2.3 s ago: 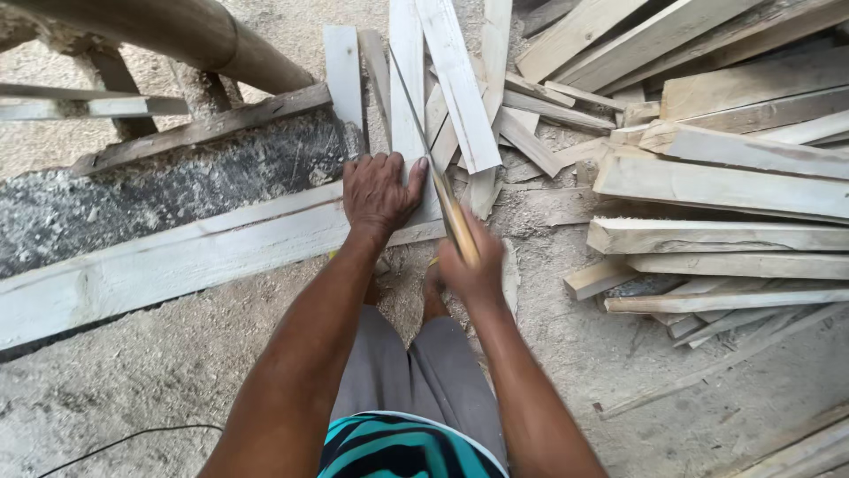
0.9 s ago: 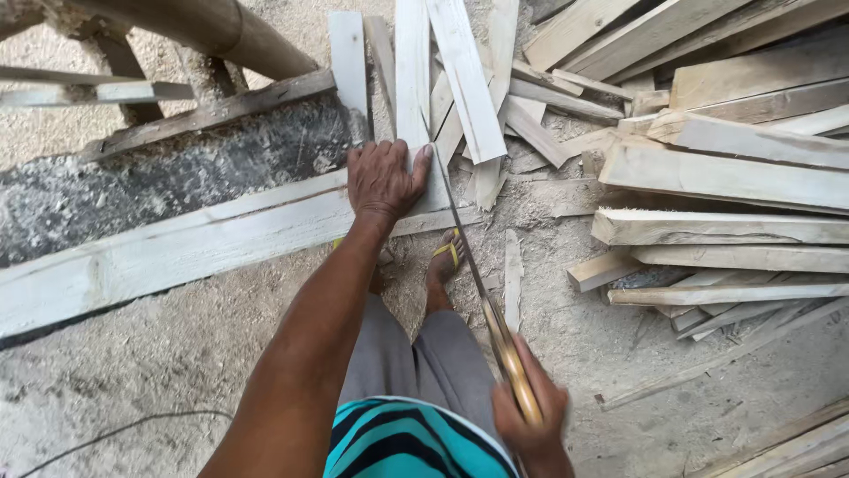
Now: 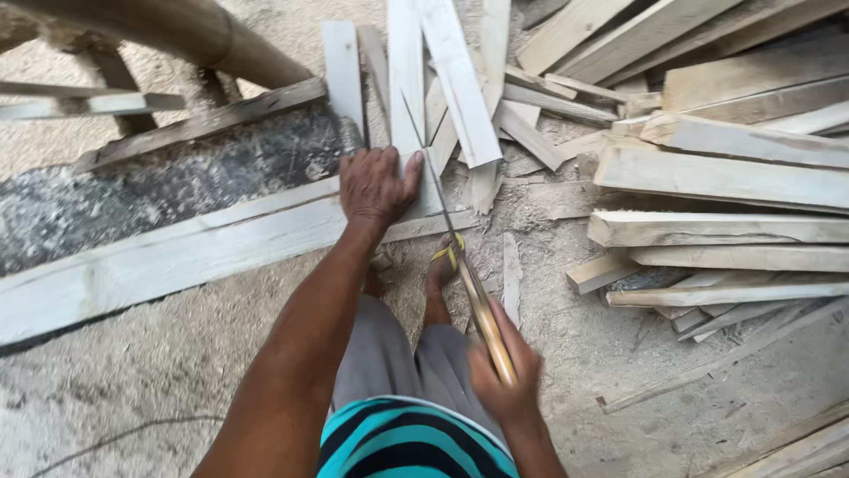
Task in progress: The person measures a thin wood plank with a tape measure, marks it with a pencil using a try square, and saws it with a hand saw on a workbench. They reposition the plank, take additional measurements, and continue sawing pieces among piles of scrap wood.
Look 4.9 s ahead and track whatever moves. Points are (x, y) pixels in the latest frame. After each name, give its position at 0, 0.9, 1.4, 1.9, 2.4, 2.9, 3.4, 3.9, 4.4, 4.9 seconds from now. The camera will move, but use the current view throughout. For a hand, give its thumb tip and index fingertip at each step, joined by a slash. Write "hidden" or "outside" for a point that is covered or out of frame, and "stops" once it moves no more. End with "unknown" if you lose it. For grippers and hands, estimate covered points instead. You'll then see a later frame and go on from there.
hand saw with wooden handle: (455, 242) (492, 260) (224, 336) outside outside outside stops
long pale wood plank: (212, 247) (232, 222) (82, 288) stops
black and teal tape measure: hidden hidden hidden hidden outside outside outside outside (85, 296) (153, 264)
orange pencil: hidden hidden hidden hidden outside outside outside (37, 245) (438, 212) (343, 247)
left hand: (419, 156)/(393, 175) (420, 154)/(404, 142) (208, 248)/(217, 232) outside outside outside outside (21, 289)/(37, 279) (154, 271)/(139, 282) (209, 243)/(185, 247)
right hand: (483, 341)/(492, 296) (501, 315)/(516, 275) (378, 430)/(360, 394) outside outside outside outside (76, 269)/(98, 263) (416, 202)/(456, 212) (337, 249)/(355, 249)

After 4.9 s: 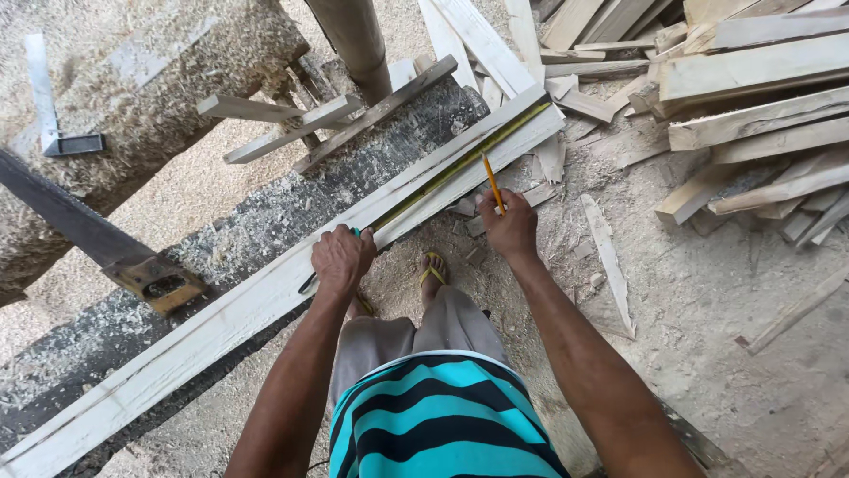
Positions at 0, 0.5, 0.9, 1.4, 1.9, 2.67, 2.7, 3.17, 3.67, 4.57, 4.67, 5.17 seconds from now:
black and teal tape measure: (350, 239) (272, 281) (199, 331) (206, 333) (208, 334) (214, 331) (214, 330) (226, 318) (198, 306) outside outside hidden
orange pencil: (492, 183) (389, 221) (302, 280) (269, 309) (263, 318) (264, 314) (264, 314) (296, 299) (245, 266) (148, 204) (163, 242) (267, 333)
metal try square: (49, 113) (49, 113) (49, 113) (49, 113) (49, 113) (49, 113) (49, 113) (49, 113) (49, 113) (101, 158) (120, 196) (228, 299)
left hand: (370, 230)/(348, 244) (306, 269)/(283, 284) (241, 315)/(218, 326) (241, 316)/(222, 326) (236, 319)/(222, 328) (239, 319)/(221, 329) (239, 318)/(221, 330) (255, 302)/(238, 312) (218, 288)/(214, 301) (60, 194)/(15, 202) (137, 226)/(143, 233) (228, 288)/(229, 265)
right hand: (480, 197)/(489, 199) (373, 231)/(372, 234) (293, 281)/(298, 274) (267, 303)/(273, 297) (264, 307)/(268, 303) (264, 304)/(267, 300) (264, 304)/(267, 299) (292, 296)/(296, 293) (282, 204)/(282, 208) (169, 208)/(180, 196) (182, 244)/(195, 231) (285, 329)/(290, 324)

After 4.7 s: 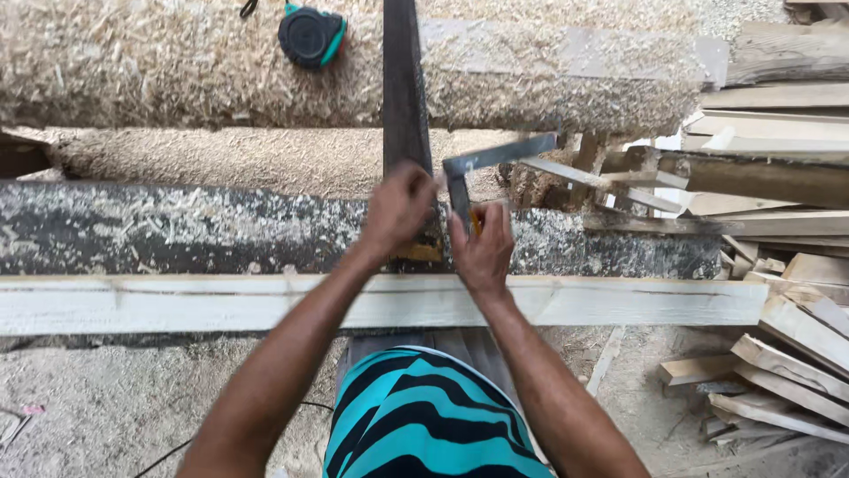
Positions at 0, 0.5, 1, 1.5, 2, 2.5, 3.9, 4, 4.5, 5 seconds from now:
orange pencil: (475, 222) (486, 347) (520, 376) (505, 362) (493, 352) (468, 346) (450, 249) (471, 241) (523, 111) (540, 35)
metal try square: (480, 161) (458, 285) (439, 287) (443, 304) (446, 300) (444, 303) (445, 302) (447, 300) (361, 138) (464, 33)
left hand: (437, 175)/(418, 173) (417, 254)/(433, 236) (413, 251)/(432, 235) (437, 262)/(437, 247) (434, 259)/(435, 245) (444, 263)/(433, 245) (444, 258)/(437, 239) (442, 260)/(435, 241) (323, 151)/(310, 144) (475, 81)/(456, 86)
right hand: (451, 213)/(473, 212) (477, 342)/(477, 335) (496, 356)/(496, 354) (484, 343)/(486, 335) (478, 334)/(479, 320) (454, 334)/(459, 309) (443, 266)/(429, 258) (461, 257)/(453, 232) (519, 134)/(520, 130) (525, 55)/(544, 46)

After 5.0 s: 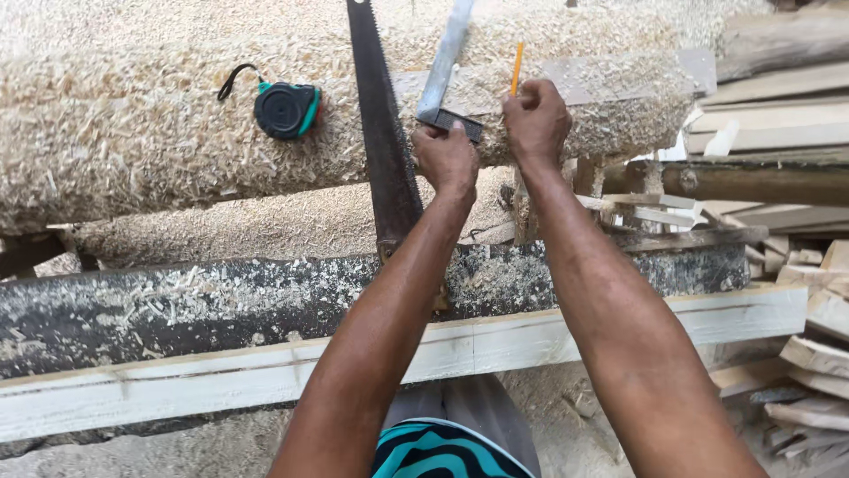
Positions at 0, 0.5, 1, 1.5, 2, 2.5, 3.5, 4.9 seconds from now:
hand saw with wooden handle: (386, 153) (379, 164) (462, 179) (667, 297) (729, 259) (714, 253) (685, 273) (724, 368)
long pale wood plank: (405, 355) (405, 355) (425, 352) (495, 311) (620, 305) (680, 297) (691, 300) (688, 310)
orange pencil: (516, 70) (510, 91) (510, 91) (510, 91) hidden hidden hidden hidden
left hand: (459, 121)/(441, 127) (389, 215)/(384, 217) (457, 333)/(431, 276) (462, 349)/(473, 283) (624, 330)/(639, 275) (690, 319)/(704, 264) (716, 275)/(684, 271) (717, 284)/(690, 284)
right hand: (504, 89)/(522, 79) (408, 297)/(425, 276) (500, 352)/(511, 357) outside/(687, 477) (789, 399)/(772, 396) (811, 371)/(800, 366) (810, 377)/(798, 348) (848, 449)/outside

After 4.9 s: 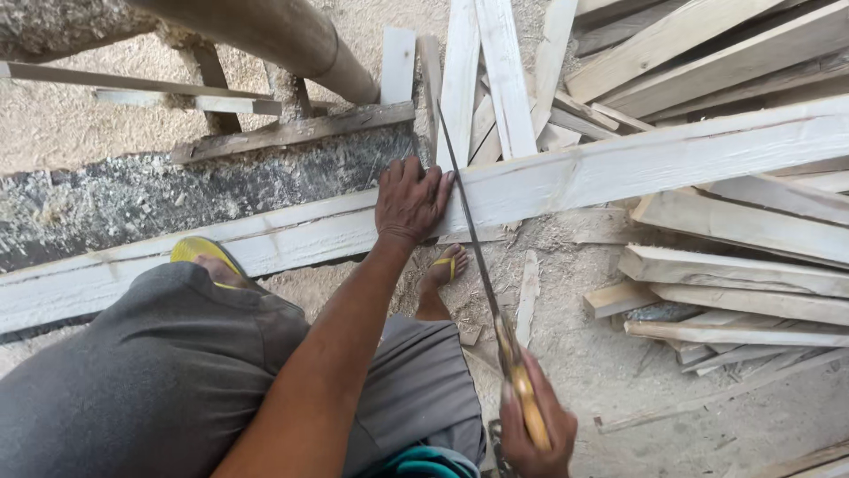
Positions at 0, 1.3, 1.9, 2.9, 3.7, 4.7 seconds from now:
hand saw with wooden handle: (484, 279) (456, 186) (478, 287) (468, 268) (441, 131) (445, 144)
right hand: (503, 362)/(522, 327) (469, 278)/(484, 237) (493, 370)/(509, 325) (485, 367)/(502, 321) (451, 230)/(461, 198) (453, 236)/(462, 204)

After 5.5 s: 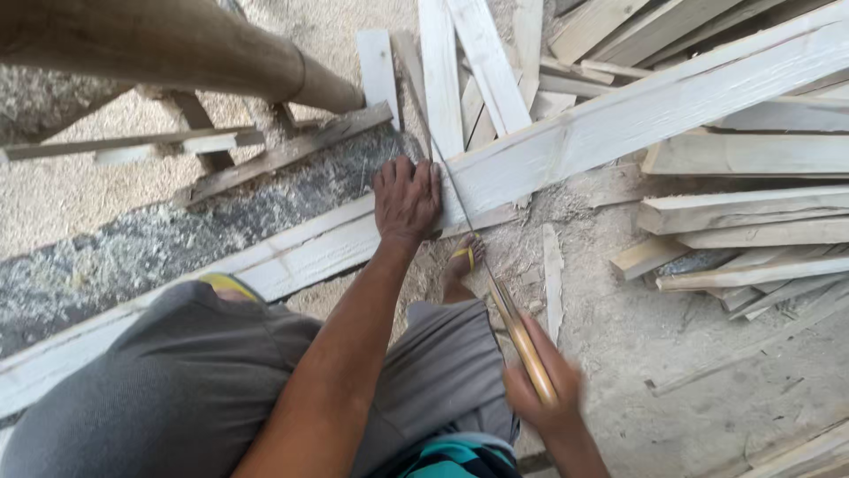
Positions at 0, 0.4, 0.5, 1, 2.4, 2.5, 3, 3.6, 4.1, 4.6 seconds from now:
hand saw with wooden handle: (483, 259) (501, 297) (481, 253) (477, 253) (503, 328) (489, 281) (506, 320) (505, 337) (495, 319) (489, 298)
long pale wood plank: (411, 208) (410, 209) (408, 208) (408, 209) (406, 207) (407, 207) (406, 207) (427, 201) (427, 203) (430, 196)
left hand: (437, 168)/(426, 171) (437, 169)/(425, 172) (437, 169)/(425, 171) (437, 168)/(423, 173) (433, 168)/(420, 169) (433, 167)/(419, 169) (442, 160)/(429, 157) (518, 194)/(499, 142) (519, 194)/(496, 155) (521, 192)/(496, 151)
right hand: (504, 337)/(516, 289) (526, 382)/(536, 332) (505, 333)/(516, 287) (502, 332)/(515, 282) (526, 404)/(535, 358) (510, 361)/(523, 319) (530, 415)/(541, 365) (517, 391)/(531, 345) (511, 388)/(522, 338) (500, 367)/(513, 316)

